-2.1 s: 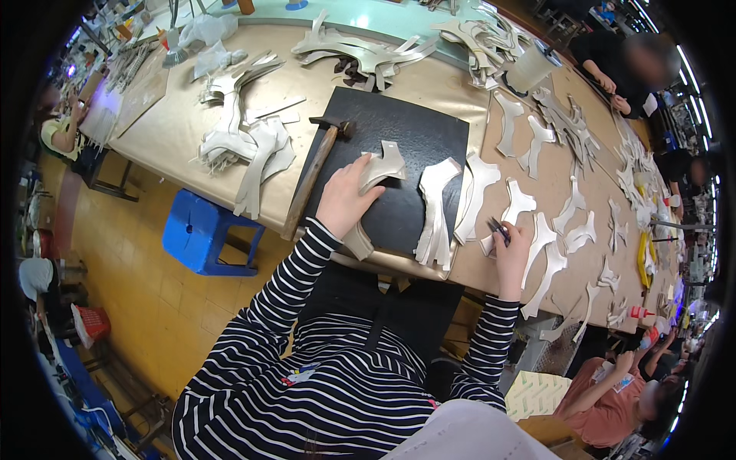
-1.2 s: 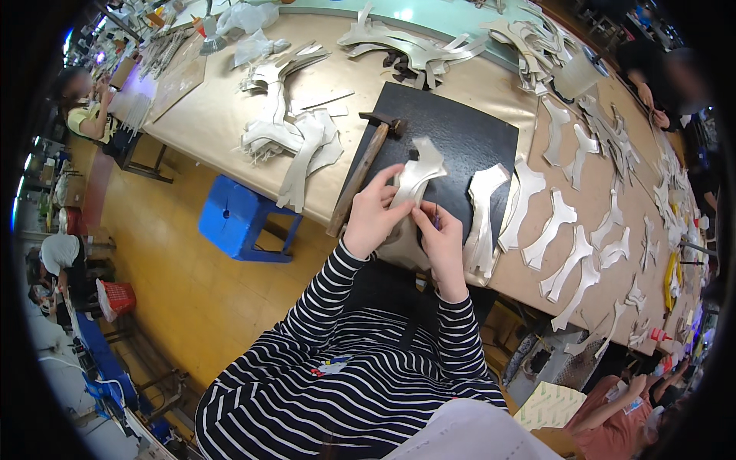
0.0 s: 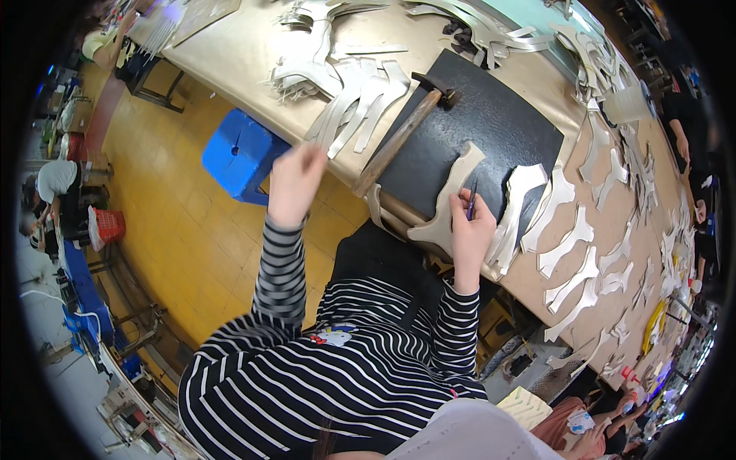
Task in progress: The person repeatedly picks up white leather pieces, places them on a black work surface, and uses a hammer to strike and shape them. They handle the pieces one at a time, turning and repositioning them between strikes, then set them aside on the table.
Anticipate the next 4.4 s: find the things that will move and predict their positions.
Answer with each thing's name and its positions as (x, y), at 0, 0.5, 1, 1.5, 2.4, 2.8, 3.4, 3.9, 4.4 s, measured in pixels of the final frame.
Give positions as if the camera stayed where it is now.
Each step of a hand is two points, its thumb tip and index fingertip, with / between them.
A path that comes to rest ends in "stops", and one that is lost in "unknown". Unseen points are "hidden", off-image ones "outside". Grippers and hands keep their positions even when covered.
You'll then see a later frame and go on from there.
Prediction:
purple thread snips: (471, 202) (510, 252) (522, 259) (536, 267) (538, 271) (533, 274) (503, 297) (500, 299) (559, 175)
wide white leather piece: (449, 201) (502, 221) (479, 252) (484, 261) (496, 270) (480, 278) (460, 293) (459, 295) (448, 233)
wide white leather piece: (376, 207) (423, 260) (502, 249) (516, 279) (521, 286) (488, 308) (460, 320) (459, 323) (464, 239)
left hand: (326, 155)/(322, 149) (426, 249)/(437, 230) (492, 218)/(506, 206) (501, 260)/(501, 260) (510, 273)/(510, 262) (492, 291)/(492, 272) (468, 306)/(474, 299) (467, 311)/(477, 307) (461, 222)/(465, 220)
right hand: (454, 195)/(458, 193) (487, 244)/(495, 248) (492, 275)/(498, 249) (525, 277)/(531, 255) (533, 278)/(529, 256) (530, 281)/(521, 261) (500, 300)/(489, 287) (498, 301)/(487, 289) (561, 185)/(554, 173)

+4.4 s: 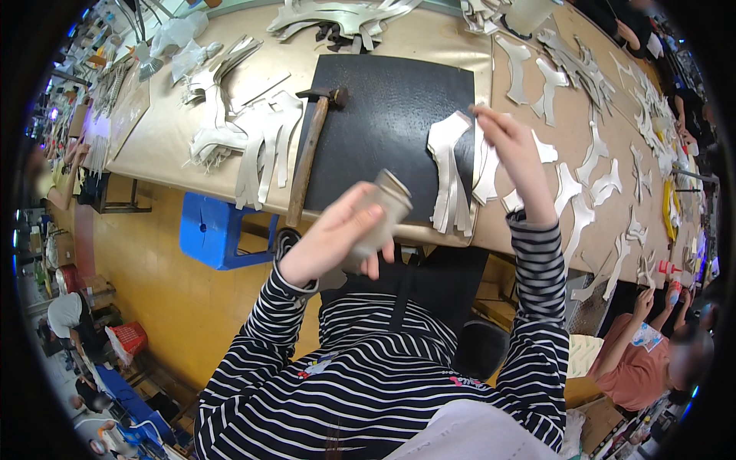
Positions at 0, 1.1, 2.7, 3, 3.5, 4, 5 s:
purple thread snips: (475, 112) (481, 90) stops
wide white leather piece: (374, 224) (391, 190) (323, 172) stops
wide white leather piece: (385, 224) (401, 207) (339, 157) stops
narrow Y-shaped white leather piece: (270, 131) (270, 131) (270, 131) hidden hidden hidden (271, 116)
narrow Y-shaped white leather piece: (289, 117) (289, 117) (289, 117) hidden hidden hidden (276, 100)
left hand: (378, 209)/(391, 204) (391, 212)/(385, 198) (434, 367)/(445, 363) (437, 361)/(449, 360) (453, 353)/(471, 344) (279, 143)/(272, 137) (275, 133)/(269, 140)
right hand: (482, 120)/(474, 113) (425, 194)/(422, 179) (343, 319)/(339, 327) (341, 312)/(340, 322) (361, 302)/(363, 312) (468, 229)/(462, 237) (469, 245)/(461, 248)

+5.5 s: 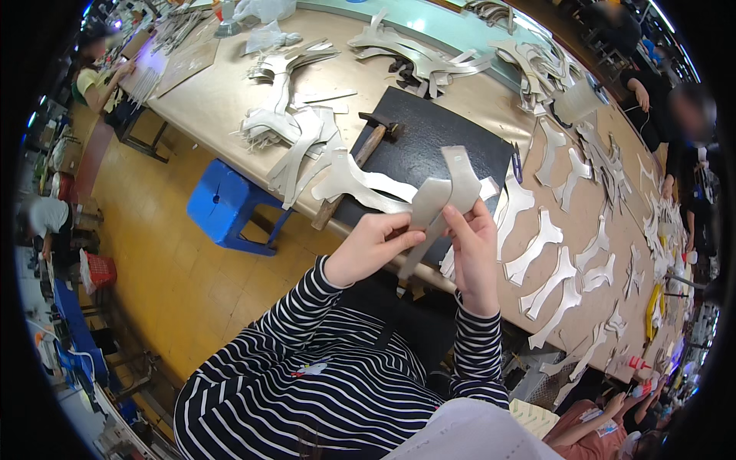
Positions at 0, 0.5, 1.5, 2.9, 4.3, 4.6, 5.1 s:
wide white leather piece: (362, 193) (362, 193) (351, 181) (372, 119) (367, 173) (371, 178) (372, 179)
narrow Y-shaped white leather piece: (428, 209) (368, 156) (471, 252) (412, 254) (405, 223) (406, 218) (405, 217)
narrow Y-shaped white leather piece: (462, 184) (480, 120) (467, 124) stops
left hand: (418, 233)/(418, 231) (348, 194)/(356, 187) (388, 214)/(397, 206) (401, 138)/(426, 124) (389, 213)/(394, 200) stops
right hand: (450, 212)/(451, 188) (479, 122)/(499, 112) (499, 268)/(504, 255) (416, 254)/(403, 247) (413, 230)/(428, 217) stops

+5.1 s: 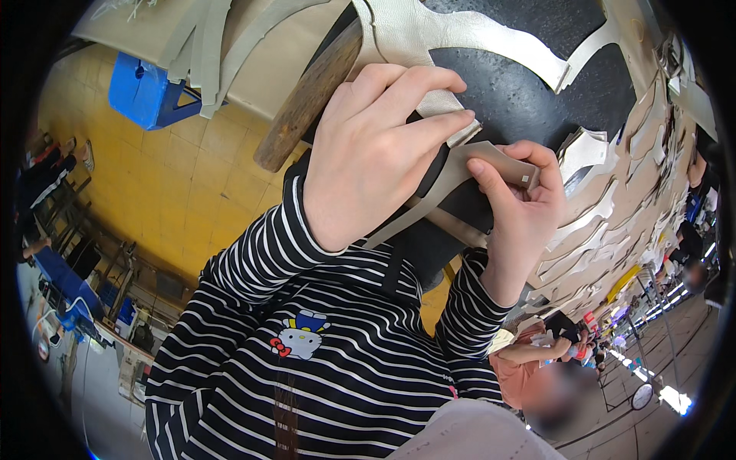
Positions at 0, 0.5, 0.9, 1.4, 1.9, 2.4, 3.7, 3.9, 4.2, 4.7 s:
narrow Y-shaped white leather piece: (469, 161) (469, 159) (468, 158) (467, 157) (467, 156) (468, 155) (470, 149) stops
left hand: (430, 134)/(459, 116) (432, 133)/(457, 117) (433, 134)/(458, 117) (434, 134)/(462, 117) (435, 133)/(460, 116) (432, 139)/(462, 115) (437, 140)/(459, 118) (440, 139)/(458, 118) (444, 141)/(459, 120) (446, 141)/(458, 120)

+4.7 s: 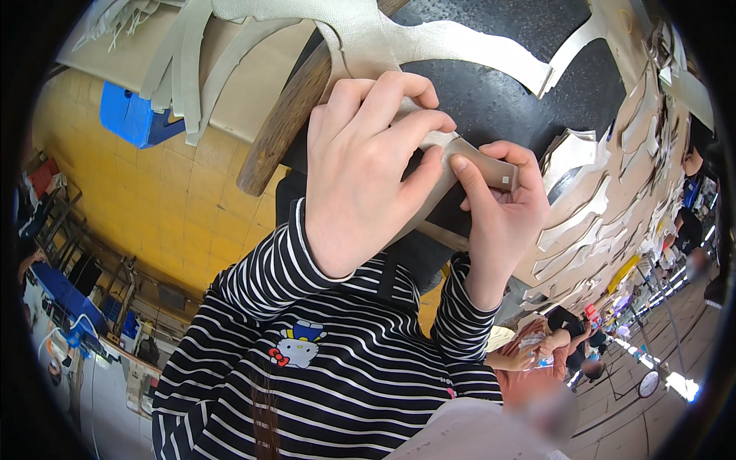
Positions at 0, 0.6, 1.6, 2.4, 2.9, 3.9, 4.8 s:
wooden-handled hammer: (292, 106) (292, 106) (292, 106) (292, 106) (318, 35) (577, 356) (511, 298)
narrow Y-shaped white leather piece: (452, 155) (456, 154) (458, 160) (472, 187) (458, 152) (458, 183) (458, 183)
left hand: (428, 153)/(439, 131) (434, 151)/(441, 129) (428, 153)/(442, 134) (361, 162)/(377, 147) (294, 96)/(267, 56) (302, 165)/(312, 144) (266, 142)/(280, 123)
right hand: (459, 160)/(481, 150) (463, 156)/(480, 149) (469, 152)/(481, 144) (518, 234)/(547, 203) (384, 198)/(413, 154) (561, 360)/(599, 306) (478, 301)/(512, 262)

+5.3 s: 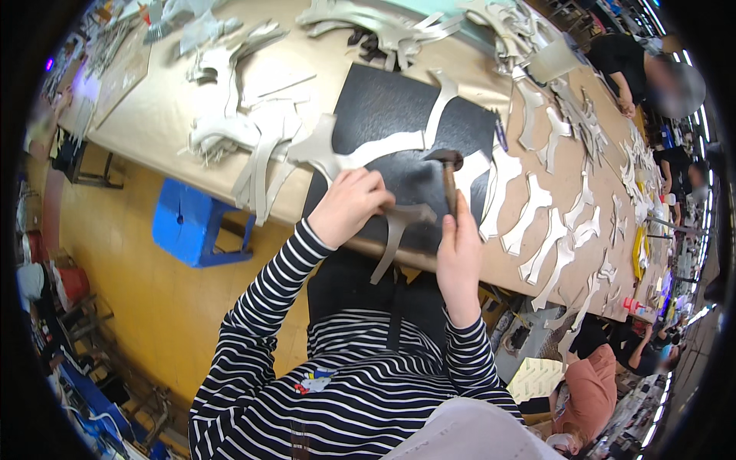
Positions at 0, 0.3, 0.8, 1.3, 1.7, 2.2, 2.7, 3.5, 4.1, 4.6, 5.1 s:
wooden-handled hammer: (450, 201) (424, 195) (421, 210) (421, 210) (421, 210) (421, 210) (439, 173) stops
wide white leather piece: (330, 161) (330, 163) (356, 23) (356, 24) (356, 24) (356, 24) hidden hidden hidden hidden hidden
wide white leather piece: (370, 151) (370, 151) (370, 151) (351, 149) (321, 167) (310, 158) (310, 158) (315, 163) (321, 159) (336, 168) (342, 169)
narrow Y-shaped white leather piece: (399, 219) (424, 213) (411, 50) (410, 51) (410, 51) (410, 51) (410, 51) hidden hidden hidden hidden
narrow Y-shaped white leather piece: (445, 92) (445, 92) (445, 92) (445, 92) (435, 83) (377, 233) (328, 194) (390, 208) (381, 207) stops
left hand: (377, 212)/(389, 198) (324, 155)/(333, 135) (369, 46)/(369, 39) (352, 129)/(350, 125) (337, 172)/(346, 164) (366, 227)/(367, 207) (316, 207)/(311, 186) (359, 196)/(365, 185) (361, 196)/(364, 183) (360, 193)/(363, 184) (359, 191)/(361, 178)
right hand: (449, 217)/(460, 192) (418, 224)/(429, 192) (442, 258)/(447, 232) (427, 194)/(436, 171) (431, 86)/(447, 85) (402, 213)/(387, 199) (429, 214)/(425, 186) (390, 219)/(393, 212) stops

